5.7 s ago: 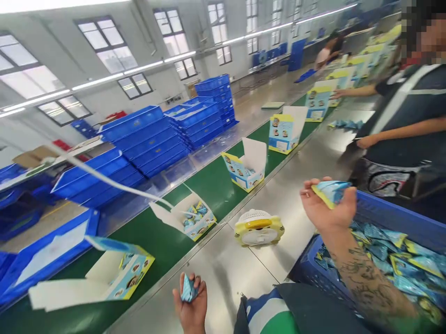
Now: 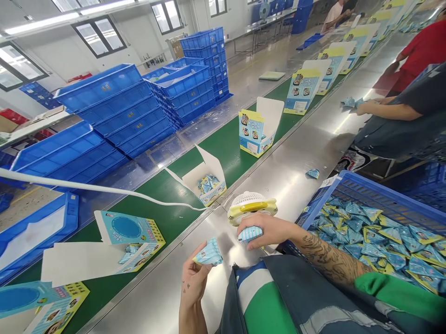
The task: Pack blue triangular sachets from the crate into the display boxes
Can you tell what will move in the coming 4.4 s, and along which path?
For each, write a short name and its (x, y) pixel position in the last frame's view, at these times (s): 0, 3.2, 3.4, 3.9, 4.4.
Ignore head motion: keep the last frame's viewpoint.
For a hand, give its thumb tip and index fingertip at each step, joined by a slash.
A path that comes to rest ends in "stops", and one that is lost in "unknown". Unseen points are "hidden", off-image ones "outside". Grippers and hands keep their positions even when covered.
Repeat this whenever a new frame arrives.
blue triangular sachet: hidden hidden (285, 228) (233, 254) (233, 254)
blue triangular sachet: hidden hidden hidden (270, 239) (256, 226)
left hand: (209, 263)/(205, 250) (270, 242)/(262, 234) (284, 237)/(272, 211) (242, 254)/(231, 245) (241, 255)/(227, 242)

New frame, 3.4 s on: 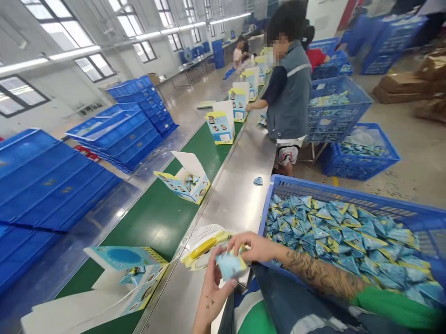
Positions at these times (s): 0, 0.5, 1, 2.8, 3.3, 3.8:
blue triangular sachet: (230, 265) (192, 324) (194, 322) (188, 330) (187, 323) (189, 318)
blue triangular sachet: hidden (223, 283) (208, 272) (196, 267) (190, 262) (189, 263)
left hand: (232, 276)/(220, 247) (199, 320)/(191, 308) (200, 320)/(188, 306) outside/(178, 322) (189, 328)/(179, 315) (191, 319)/(181, 308)
right hand: (237, 261)/(236, 257) (214, 282)/(214, 286) (211, 289)/(201, 270) (198, 278)/(194, 256) (194, 260)/(187, 256) (192, 260)/(189, 257)

